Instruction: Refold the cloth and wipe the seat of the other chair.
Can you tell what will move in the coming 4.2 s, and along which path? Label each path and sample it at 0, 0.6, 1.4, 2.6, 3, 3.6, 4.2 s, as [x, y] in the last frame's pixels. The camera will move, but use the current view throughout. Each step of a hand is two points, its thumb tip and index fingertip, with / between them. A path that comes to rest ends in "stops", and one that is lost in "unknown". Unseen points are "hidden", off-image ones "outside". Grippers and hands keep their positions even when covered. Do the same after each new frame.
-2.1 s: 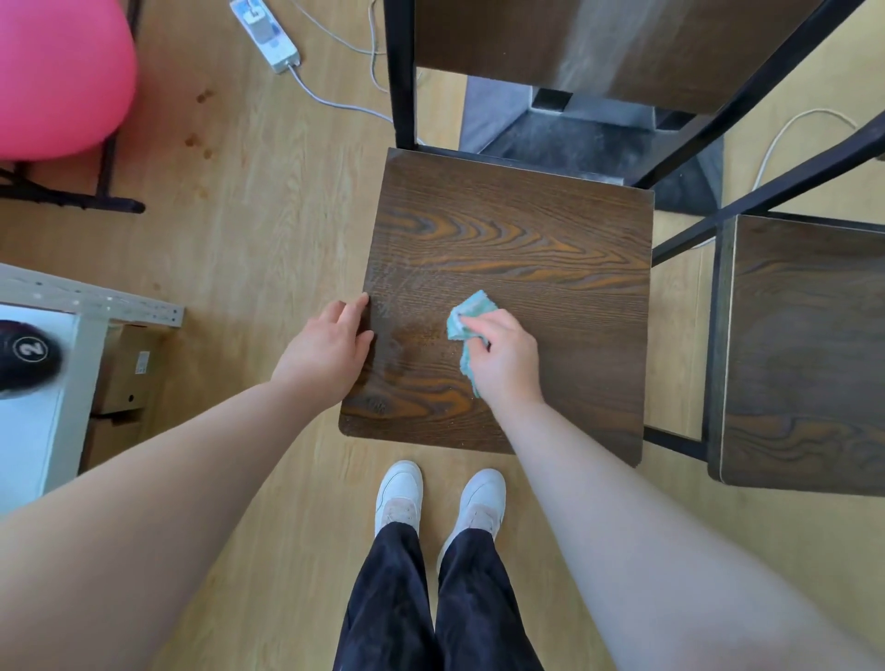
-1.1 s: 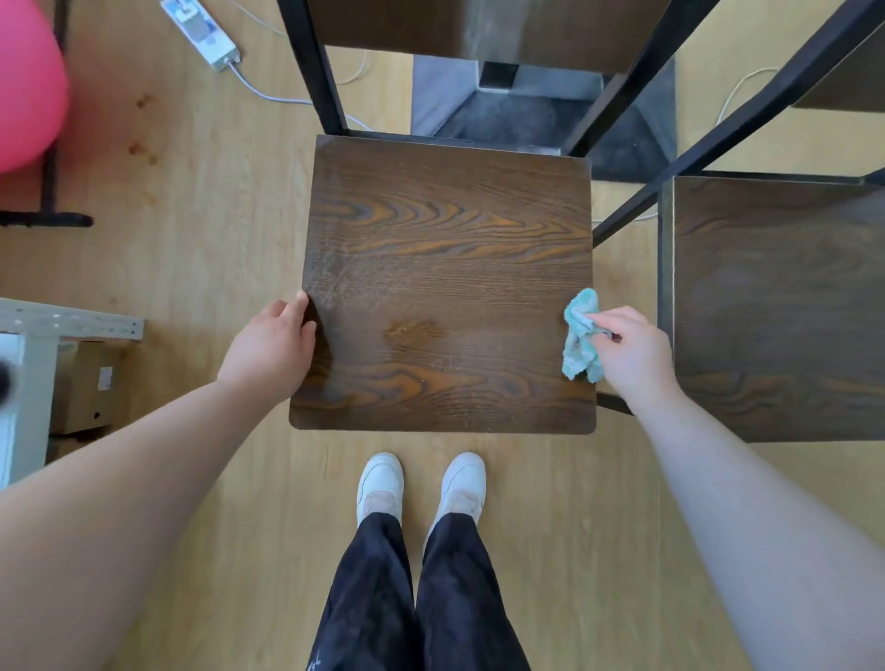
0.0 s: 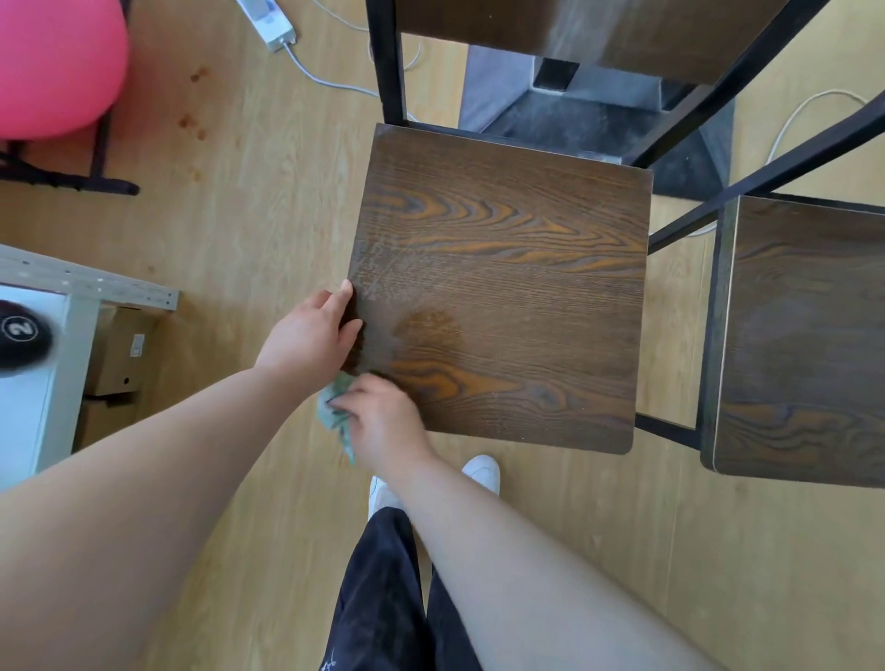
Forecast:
light blue cleaning cloth: [333, 407] [645, 434] [458, 393] [655, 304] [617, 304] [354, 361] [545, 440]
left hand: [357, 318]/[343, 280] [352, 312]/[342, 282] [352, 309]/[343, 279] [342, 306]/[342, 281] [343, 307]/[342, 282] [336, 309]/[341, 281] [358, 324]/[342, 280]
right hand: [360, 418]/[340, 409] [664, 452]/[644, 428] [471, 415]/[455, 390] [664, 299]/[668, 286] [629, 299]/[633, 280] [379, 377]/[357, 371] [561, 451]/[538, 433]

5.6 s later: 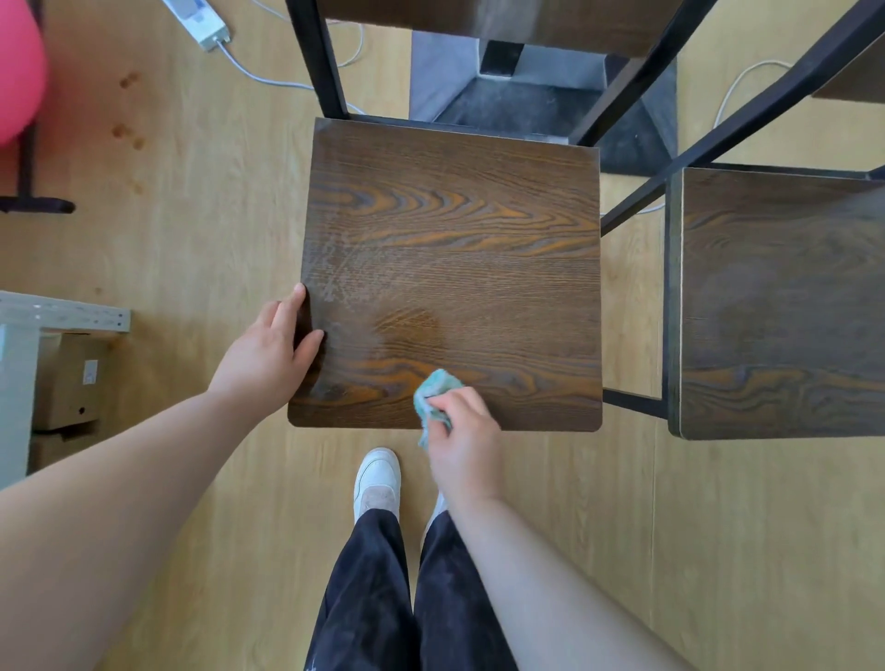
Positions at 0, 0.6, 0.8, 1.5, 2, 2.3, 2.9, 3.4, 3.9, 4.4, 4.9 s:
light blue cleaning cloth: [433, 396] [416, 365] [591, 244] [579, 162] [330, 144] [307, 180] [312, 394] [399, 412] [469, 277] [495, 245] [472, 316]
left hand: [317, 331]/[296, 287] [315, 323]/[298, 285] [320, 320]/[297, 283] [313, 303]/[297, 268] [304, 302]/[291, 264] [288, 297]/[272, 265] [283, 331]/[269, 303] [325, 340]/[312, 323] [471, 277]/[451, 270] [407, 255]/[416, 248] [401, 336]/[416, 328]
right hand: [440, 424]/[427, 410] [440, 379]/[425, 361] [601, 243]/[598, 238] [574, 167]/[586, 161] [335, 145]/[320, 133] [321, 187]/[300, 178] [337, 405]/[308, 404] [408, 409]/[394, 393] [486, 274]/[475, 259] [554, 225]/[538, 215] [535, 333]/[522, 325]

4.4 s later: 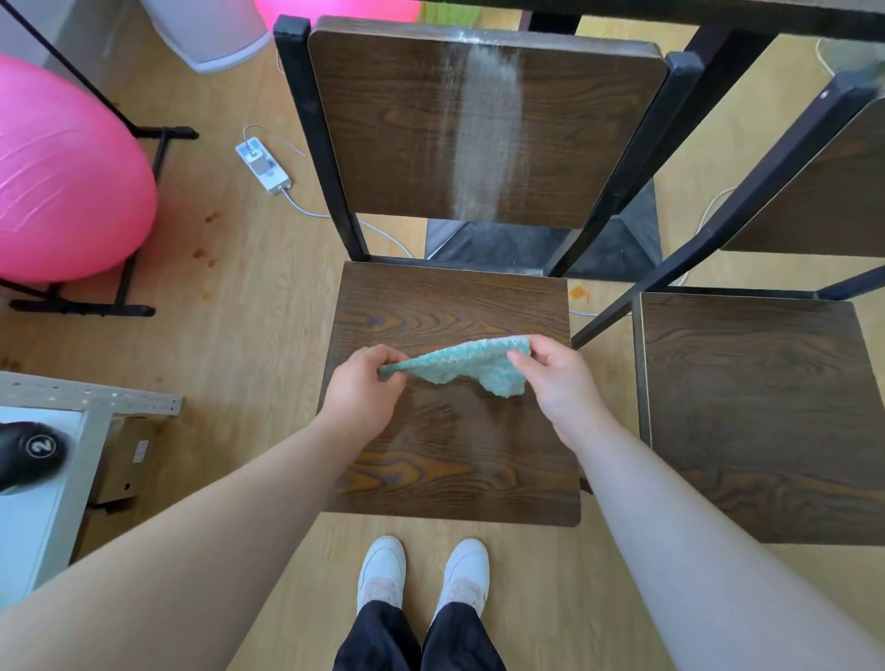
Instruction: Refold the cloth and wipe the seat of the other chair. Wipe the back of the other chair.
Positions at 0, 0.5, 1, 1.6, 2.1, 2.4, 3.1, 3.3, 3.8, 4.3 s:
light blue cleaning cloth: [467, 364] [457, 416] [415, 429] [411, 421] [416, 416] [450, 346] [719, 57] [670, 21] [474, 13] [314, 17]
left hand: [401, 370]/[408, 365] [398, 432]/[411, 425] [367, 432]/[383, 417] [359, 429]/[358, 414] [342, 387]/[339, 379] [337, 301]/[326, 291] [333, 261]/[320, 238] [334, 247]/[314, 216] [324, 259]/[310, 223] [287, 283]/[277, 237]
right hand: [512, 351]/[499, 342] [512, 432]/[499, 425] [441, 429]/[424, 431] [399, 448]/[412, 415] [422, 409]/[426, 400] [453, 339]/[463, 333] [740, 30]/[754, 30] outside [462, 16]/outside outside

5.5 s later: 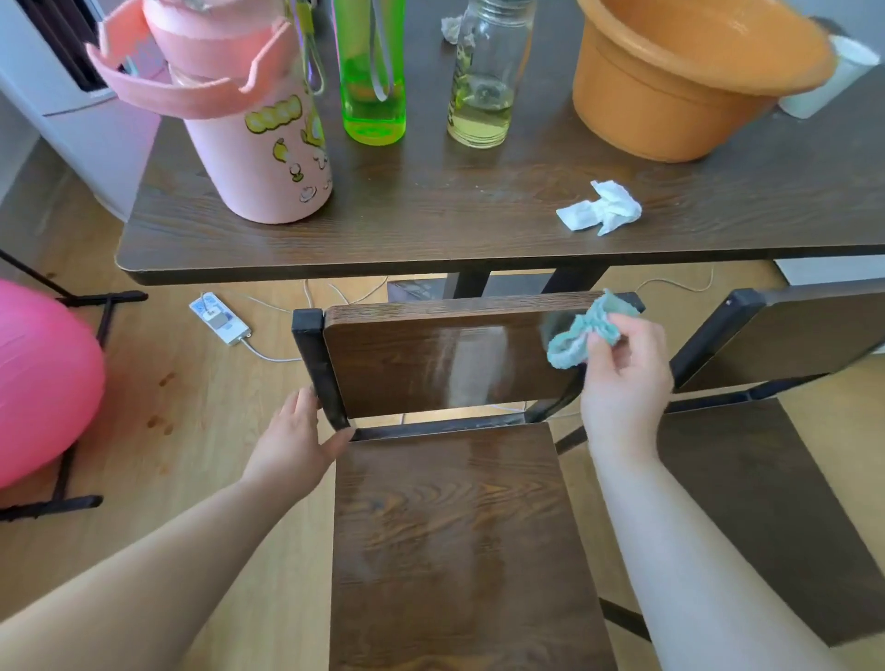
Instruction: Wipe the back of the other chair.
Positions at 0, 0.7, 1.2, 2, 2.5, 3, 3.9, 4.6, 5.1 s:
light blue cleaning cloth: [585, 332] [323, 338] [355, 408] [567, 365] [442, 376] [338, 405] [423, 368] [409, 445] [564, 388]
left hand: [351, 425]/[326, 399] [342, 444]/[324, 392] [339, 474]/[326, 432] [342, 467]/[316, 409] [349, 463]/[323, 398] [347, 476]/[326, 416] [350, 478]/[321, 408] [351, 490]/[324, 424] [358, 482]/[322, 424]
right hand: [598, 331]/[606, 319] [334, 358]/[321, 350] [373, 432]/[362, 425] [571, 372]/[575, 361] [442, 386]/[449, 377] [346, 421]/[338, 411] [431, 382]/[425, 369] [418, 462]/[413, 450] [561, 397]/[566, 383]

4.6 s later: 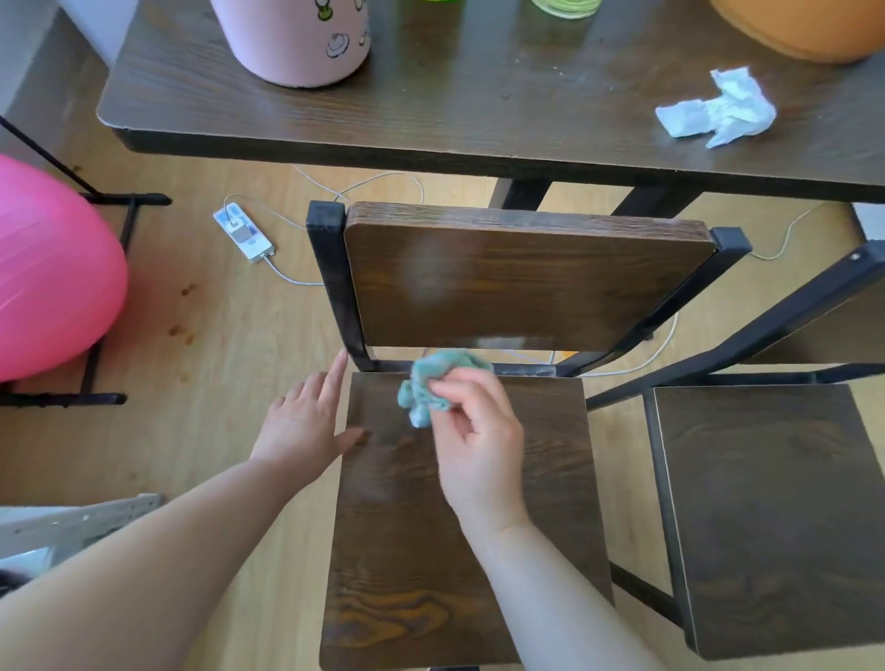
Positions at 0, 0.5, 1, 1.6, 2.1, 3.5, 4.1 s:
light blue cleaning cloth: [431, 382] [617, 341] [404, 333] [371, 337] [325, 271] [480, 368] [737, 263]
left hand: [364, 422]/[340, 349] [371, 415]/[338, 350] [368, 415]/[342, 346] [338, 432]/[313, 368] [329, 440]/[305, 378] [367, 473]/[354, 402] [385, 453]/[373, 389]
right hand: [440, 402]/[436, 388] [610, 352]/[621, 336] [410, 350]/[404, 338] [384, 359]/[375, 338] [337, 284]/[330, 271] [473, 391]/[470, 378] [735, 292]/[720, 272]

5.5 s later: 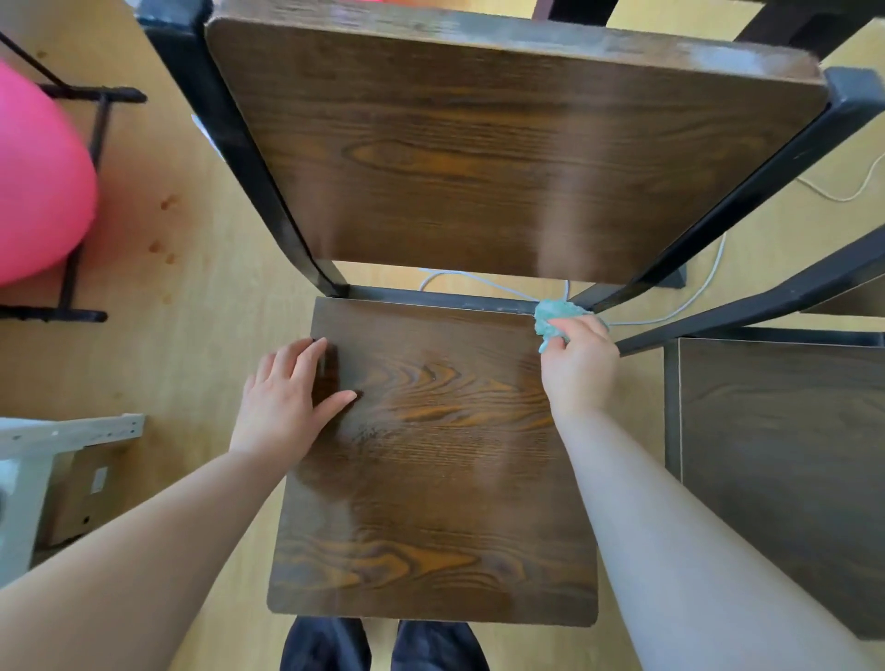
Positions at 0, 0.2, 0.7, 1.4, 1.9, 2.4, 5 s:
light blue cleaning cloth: [553, 320] [522, 334] [398, 339] [212, 360] [298, 380] [363, 402] [488, 298]
left hand: [351, 389]/[319, 343] [332, 404]/[298, 352] [275, 403]/[248, 357] [157, 406]/[145, 364] [265, 383]/[276, 362] [326, 394]/[354, 353] [322, 376]/[304, 342]
right hand: [561, 335]/[558, 319] [523, 341]/[532, 329] [395, 351]/[408, 337] [237, 362]/[215, 345] [323, 364]/[305, 345] [362, 400]/[375, 372] [492, 306]/[493, 302]

